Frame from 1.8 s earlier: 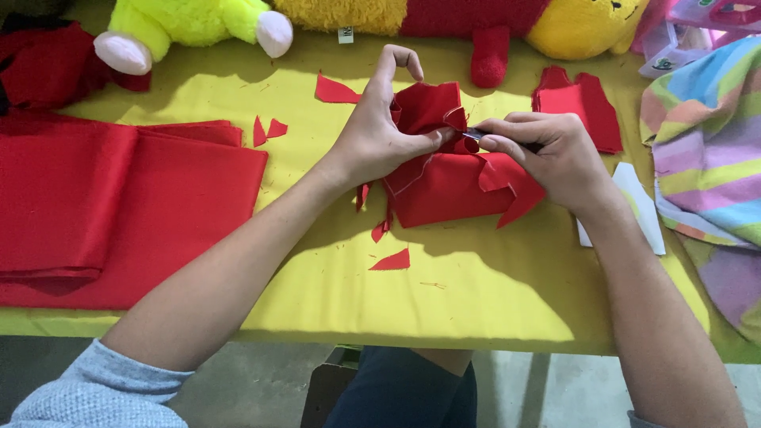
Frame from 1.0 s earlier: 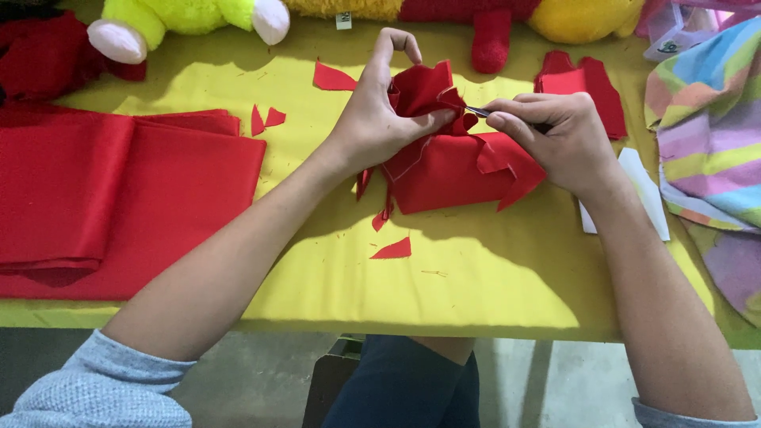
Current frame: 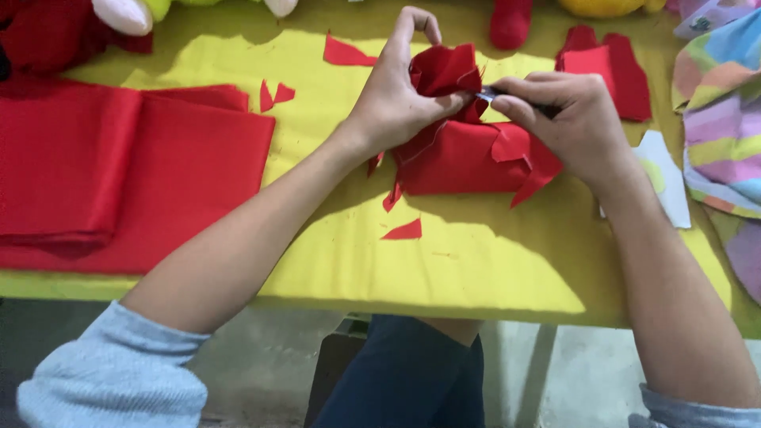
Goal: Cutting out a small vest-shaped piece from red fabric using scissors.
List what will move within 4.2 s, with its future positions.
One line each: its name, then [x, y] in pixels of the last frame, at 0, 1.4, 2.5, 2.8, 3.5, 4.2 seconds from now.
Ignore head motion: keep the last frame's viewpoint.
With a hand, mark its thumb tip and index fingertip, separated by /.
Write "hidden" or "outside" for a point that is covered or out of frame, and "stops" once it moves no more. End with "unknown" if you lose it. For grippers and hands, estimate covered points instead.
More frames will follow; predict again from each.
red fabric piece with white traced outline: [464, 137] [447, 232] [450, 233] [447, 232] [439, 221] [444, 232]
small black thread snips: [505, 99] [510, 219] [505, 186] [506, 192] [506, 211] [506, 217]
left hand: [468, 95]/[438, 47] [452, 219]/[440, 148] [458, 217]/[448, 161] [456, 209]/[443, 177] [441, 193]/[416, 151] [456, 203]/[421, 158]
right hand: [493, 105]/[492, 84] [493, 220]/[481, 206] [488, 196]/[474, 192] [484, 194]/[469, 194] [500, 209]/[482, 194] [497, 219]/[477, 197]

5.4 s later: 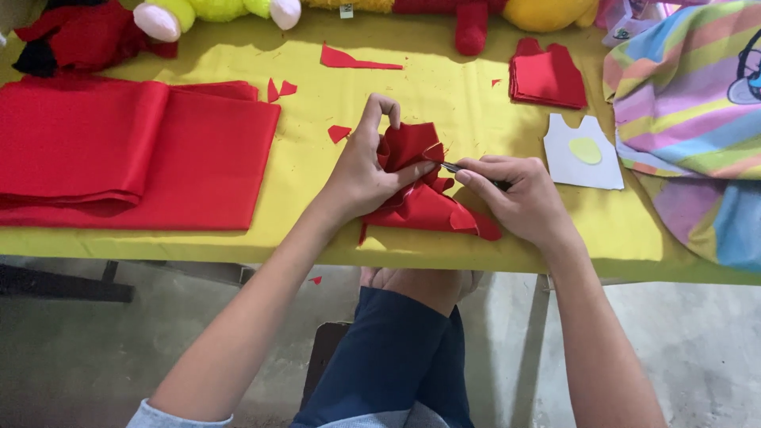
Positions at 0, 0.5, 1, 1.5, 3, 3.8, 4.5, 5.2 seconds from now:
small black thread snips: [470, 174] [470, 174] [470, 175] [468, 174] [459, 170] [471, 152] [469, 171] [457, 166]
left hand: [433, 172]/[403, 128] [435, 170]/[402, 128] [435, 165]/[400, 132] [437, 167]/[401, 131] [432, 165]/[399, 125] [425, 156]/[426, 136] [421, 149]/[419, 119] [420, 150]/[423, 117]
right hand: [460, 175]/[444, 157] [460, 175]/[445, 160] [457, 176]/[451, 167] [456, 175]/[450, 164] [449, 171]/[437, 159] [450, 150]/[447, 147] [457, 162]/[452, 150] [451, 166]/[441, 154]

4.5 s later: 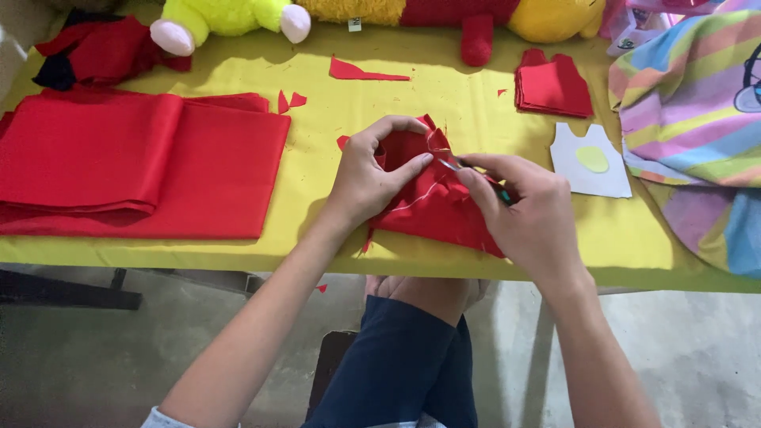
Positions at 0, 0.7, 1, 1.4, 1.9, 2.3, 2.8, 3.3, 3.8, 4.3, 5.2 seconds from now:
left hand: [429, 158]/[428, 129] [429, 159]/[432, 127] [430, 161]/[434, 128] [431, 165]/[436, 131] [432, 171]/[440, 133] [435, 172]/[439, 133] [439, 176]/[444, 137] [438, 174]/[434, 141] stops
right hand: [465, 171]/[461, 159] [459, 174]/[449, 163] stops

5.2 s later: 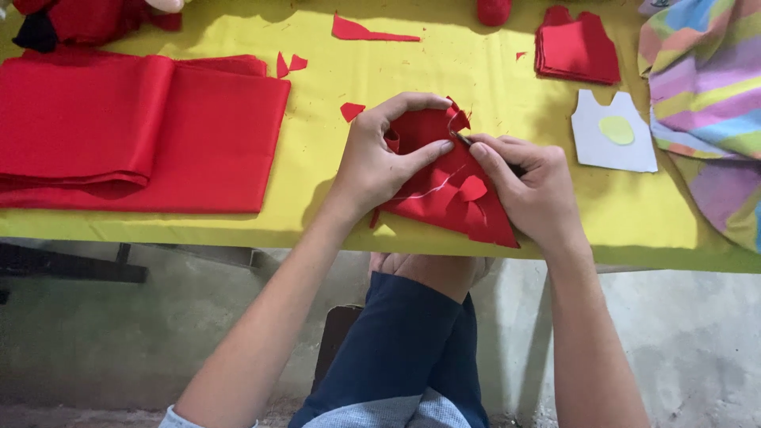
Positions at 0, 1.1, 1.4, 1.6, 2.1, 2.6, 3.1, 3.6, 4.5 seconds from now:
red fabric piece with white traced outline: [445, 181] [436, 180] [434, 178] [437, 177] [433, 179] [433, 179] [447, 187] [456, 190] [480, 160]
small black thread snips: [483, 151] [466, 147] [464, 145] [465, 141] [461, 143] [457, 138] [495, 110] [511, 116] [531, 121]
left hand: [448, 147]/[448, 101] [445, 133]/[434, 85] [445, 130]/[433, 86] [438, 123]/[434, 86] [436, 122]/[435, 86] [436, 125]/[431, 85] [439, 131]/[435, 89] [481, 136]/[482, 85] [466, 89]/[469, 61]
right hand: [475, 148]/[460, 137] [456, 140]/[447, 129] [452, 138]/[447, 129] [454, 133]/[448, 124] [448, 137]/[446, 124] [449, 140]/[450, 128] [477, 115]/[465, 117] [489, 127]/[493, 143] [502, 130]/[504, 134]

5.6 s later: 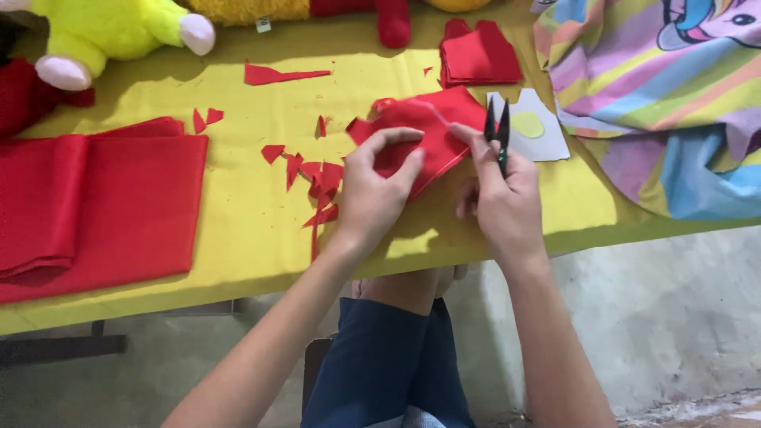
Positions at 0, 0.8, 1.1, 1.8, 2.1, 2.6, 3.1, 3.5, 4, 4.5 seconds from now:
red fabric piece with white traced outline: [426, 133] [506, 75] [516, 90] [499, 99] [502, 84] [509, 85] [514, 92] [517, 93] [515, 100] [514, 99]
small black thread snips: [497, 133] [548, 118] [559, 123] [576, 136] [546, 127] [544, 129] [542, 134] [545, 122] [549, 134] [548, 135]
left hand: [423, 155]/[423, 131] [498, 100]/[502, 93] [490, 117]/[523, 113] [512, 121]/[510, 104] [521, 91]/[517, 73] [532, 104]/[529, 81] [540, 113]/[536, 90] [540, 109]/[537, 82] [535, 119]/[534, 89] [533, 118]/[526, 79]
right hand: [481, 135]/[447, 124] [534, 115]/[513, 93] [547, 123]/[527, 100] [560, 135]/[525, 125] [532, 129]/[508, 143] [525, 134]/[517, 166] [550, 128]/[526, 172] [558, 121]/[529, 161] [551, 132]/[538, 171] [556, 130]/[539, 172]

